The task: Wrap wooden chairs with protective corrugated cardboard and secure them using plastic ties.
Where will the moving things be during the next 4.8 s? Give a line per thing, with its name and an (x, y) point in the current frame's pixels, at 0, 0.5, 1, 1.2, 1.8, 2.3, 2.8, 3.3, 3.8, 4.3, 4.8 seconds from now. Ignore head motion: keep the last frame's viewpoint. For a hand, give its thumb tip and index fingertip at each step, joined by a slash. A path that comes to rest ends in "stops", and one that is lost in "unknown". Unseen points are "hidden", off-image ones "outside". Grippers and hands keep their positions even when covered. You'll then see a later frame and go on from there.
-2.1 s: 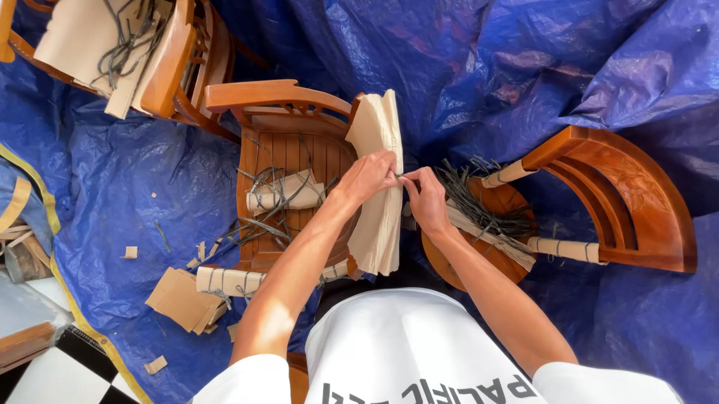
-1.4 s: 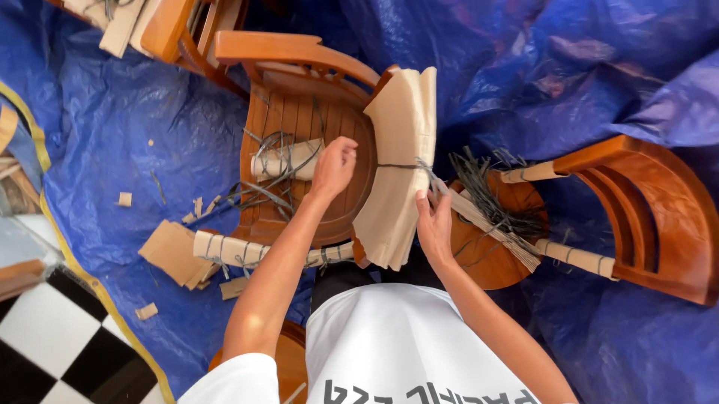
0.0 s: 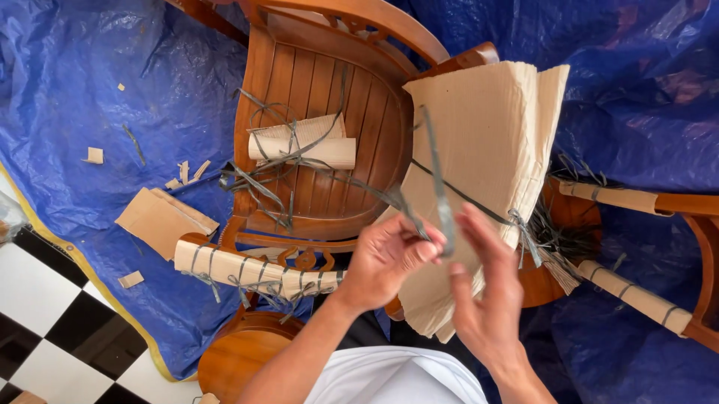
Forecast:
gray plastic tie: (418, 224) (441, 240) (314, 174) (321, 171) (341, 171) (373, 135) (390, 149) (393, 139) (535, 167) (495, 151) (522, 137)
left hand: (427, 247)/(433, 234) (304, 166)/(311, 163) (282, 159)/(284, 158) (288, 162)/(290, 163) (320, 167)/(314, 169) (385, 161)/(393, 130) (377, 152)/(373, 153) (373, 134)/(363, 142) (443, 161)/(426, 163) (486, 162)/(470, 160) (540, 140)/(521, 138)
right hand: (465, 265)/(478, 234) (586, 267)/(542, 272) (642, 225)/(619, 219) (516, 206)/(516, 201) (457, 177)/(462, 174) (465, 170)/(468, 169) (476, 158)/(477, 161) (532, 179)/(527, 161) (558, 167)/(549, 162) (520, 145)/(507, 133) (503, 140)/(498, 140)

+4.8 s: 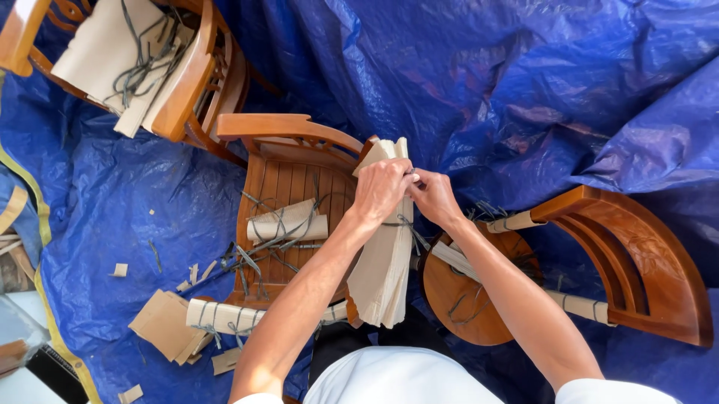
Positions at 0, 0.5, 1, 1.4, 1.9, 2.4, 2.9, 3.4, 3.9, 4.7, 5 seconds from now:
gray plastic tie: (411, 177) (404, 179) (400, 184) (398, 184) (403, 181) (404, 177) (401, 183) (397, 171) (399, 173) (399, 184) (391, 189)
left hand: (415, 175)/(407, 176) (393, 161)/(398, 160) (396, 183)/(391, 192) (396, 179)/(399, 185) (381, 177)/(384, 178) (373, 176)/(372, 175) (375, 183)/(375, 182) (383, 176)/(387, 180) (395, 169)/(392, 166) (397, 190)/(394, 188) (375, 170)/(382, 165)
right hand: (405, 182)/(405, 184) (406, 175)/(399, 182) (408, 193)/(402, 185) (403, 191)/(402, 186) (419, 182)/(417, 184) (431, 179)/(422, 184) (412, 181)/(414, 180) (404, 172)/(404, 169) (399, 175)/(396, 177) (401, 175)/(399, 181) (401, 177)/(402, 186)

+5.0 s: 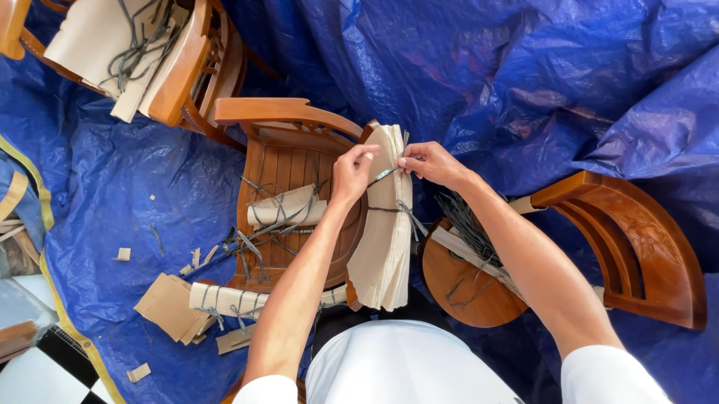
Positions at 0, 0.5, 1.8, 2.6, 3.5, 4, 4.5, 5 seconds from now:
gray plastic tie: (388, 172) (399, 167) (401, 174) (388, 154) stops
gray plastic tie: hidden hidden hidden (304, 227) (320, 244) (283, 243) (464, 254) (359, 217)
left hand: (372, 152)/(380, 147) (397, 172)/(393, 168) (393, 167)/(389, 167) (309, 243)/(302, 235) (333, 256)/(332, 256) (237, 213)/(235, 217) (309, 243)/(310, 241) (356, 218)/(360, 213)
right hand: (398, 159)/(399, 168) (399, 170)/(403, 169) (409, 177)/(412, 176) (354, 249)/(349, 243) (358, 239)/(355, 231) (342, 273)/(344, 293) (573, 265)/(563, 269) (445, 223)/(442, 224)

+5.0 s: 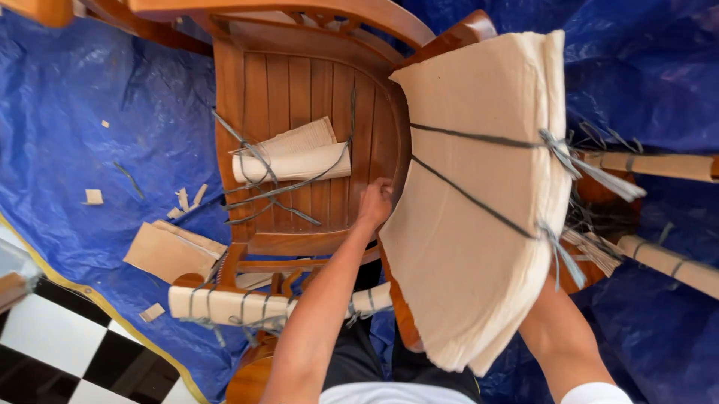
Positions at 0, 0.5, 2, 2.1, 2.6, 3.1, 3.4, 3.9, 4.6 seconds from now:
gray plastic tie: (388, 189) (388, 180) (447, 263) (462, 269) (483, 306) (493, 312) (504, 295) (464, 284) (474, 255)
left hand: (384, 192)/(389, 182) (390, 171)/(389, 180) (453, 284)/(457, 273) (468, 290)/(468, 280) (484, 315)/(488, 300) (502, 337)/(510, 331) (486, 302)/(510, 287) (450, 262)/(443, 256) (441, 228)/(446, 228)
right hand: (512, 187)/(506, 187) (486, 186)/(480, 186) (537, 276)/(523, 267) (532, 283)/(521, 271) (511, 295)/(502, 290) (477, 298)/(468, 287) (472, 284)/(464, 277) (478, 297)/(477, 287) (501, 280)/(501, 280)

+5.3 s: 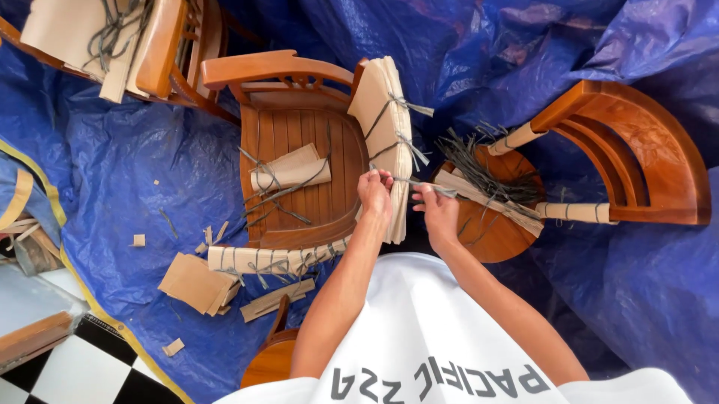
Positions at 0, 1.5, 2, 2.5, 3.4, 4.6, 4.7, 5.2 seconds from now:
gray plastic tie: (409, 182) (403, 175) (395, 186) (404, 185) (406, 184) (377, 158) stops
left hand: (375, 169)/(379, 170) (404, 177)/(392, 170) (383, 177)/(390, 168) (404, 189)/(402, 171) (400, 186)/(398, 180) (298, 234)/(291, 224) (294, 230)/(287, 218) (285, 224)/(283, 218)
right hand: (425, 186)/(418, 185) (405, 181)/(406, 184) (404, 183)/(406, 185) (413, 194)/(410, 187) (408, 187)/(413, 184) (336, 234)/(330, 231) (332, 227)/(326, 225) (320, 213)/(317, 213)

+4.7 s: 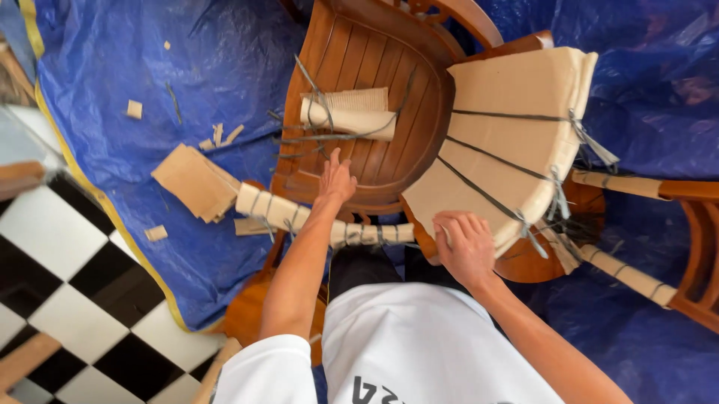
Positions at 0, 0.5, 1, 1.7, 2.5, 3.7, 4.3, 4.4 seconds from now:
gray plastic tie: (320, 138) (312, 133) (396, 159) (522, 273) (430, 135) (448, 144) (443, 159) (432, 166)
left hand: (353, 179)/(348, 162) (337, 164)/(335, 154) (413, 200)/(423, 184) (414, 232)/(414, 232) (431, 135)/(420, 146) (408, 122)/(415, 125) (396, 142)/(404, 129) (372, 156)/(373, 154)
right hand: (441, 226)/(438, 222) (436, 207)/(435, 206) (432, 186)/(431, 183) (644, 319)/(642, 308) (484, 157)/(483, 156) (530, 223)/(526, 208) (543, 217)/(535, 209) (543, 217)/(538, 211)

